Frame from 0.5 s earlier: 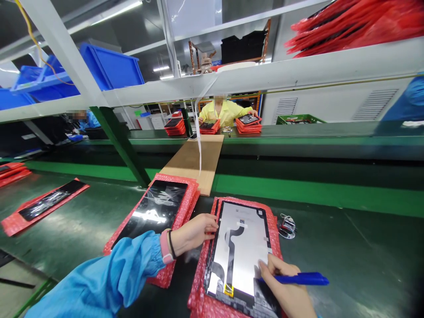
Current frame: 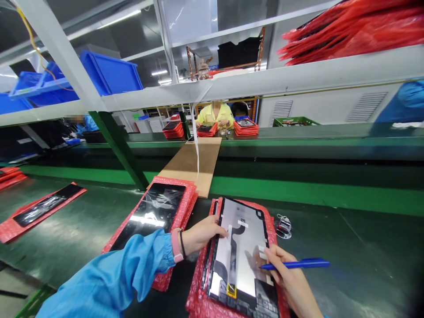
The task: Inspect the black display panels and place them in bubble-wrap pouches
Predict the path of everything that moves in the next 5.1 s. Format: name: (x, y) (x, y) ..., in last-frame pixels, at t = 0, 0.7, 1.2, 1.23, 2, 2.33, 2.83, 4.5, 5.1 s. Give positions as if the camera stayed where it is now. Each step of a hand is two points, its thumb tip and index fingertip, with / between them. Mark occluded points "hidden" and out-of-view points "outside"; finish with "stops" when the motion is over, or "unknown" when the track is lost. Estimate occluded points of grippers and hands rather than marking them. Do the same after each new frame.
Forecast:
black display panel with silver back and clear film: (242, 254) (243, 226) (250, 212) (250, 211) (243, 193) (241, 195) (239, 195) (266, 186) (229, 170)
blue pen: (296, 264) (353, 265) (346, 235) (346, 234) (318, 215) (320, 216) (321, 214) (316, 227) (285, 213)
left hand: (230, 238)/(231, 229) (229, 210)/(226, 197) (231, 195)/(227, 181) (231, 194)/(227, 180) (226, 178)/(223, 166) (225, 178)/(222, 168) (223, 180)/(222, 169) (221, 178)/(222, 183) (189, 171)/(189, 171)
right hand: (264, 247)/(272, 268) (302, 227)/(293, 228) (286, 209)/(280, 207) (287, 208)/(281, 205) (270, 191)/(266, 192) (270, 194)/(267, 190) (272, 190)/(267, 195) (290, 213)/(269, 199) (258, 199)/(268, 172)

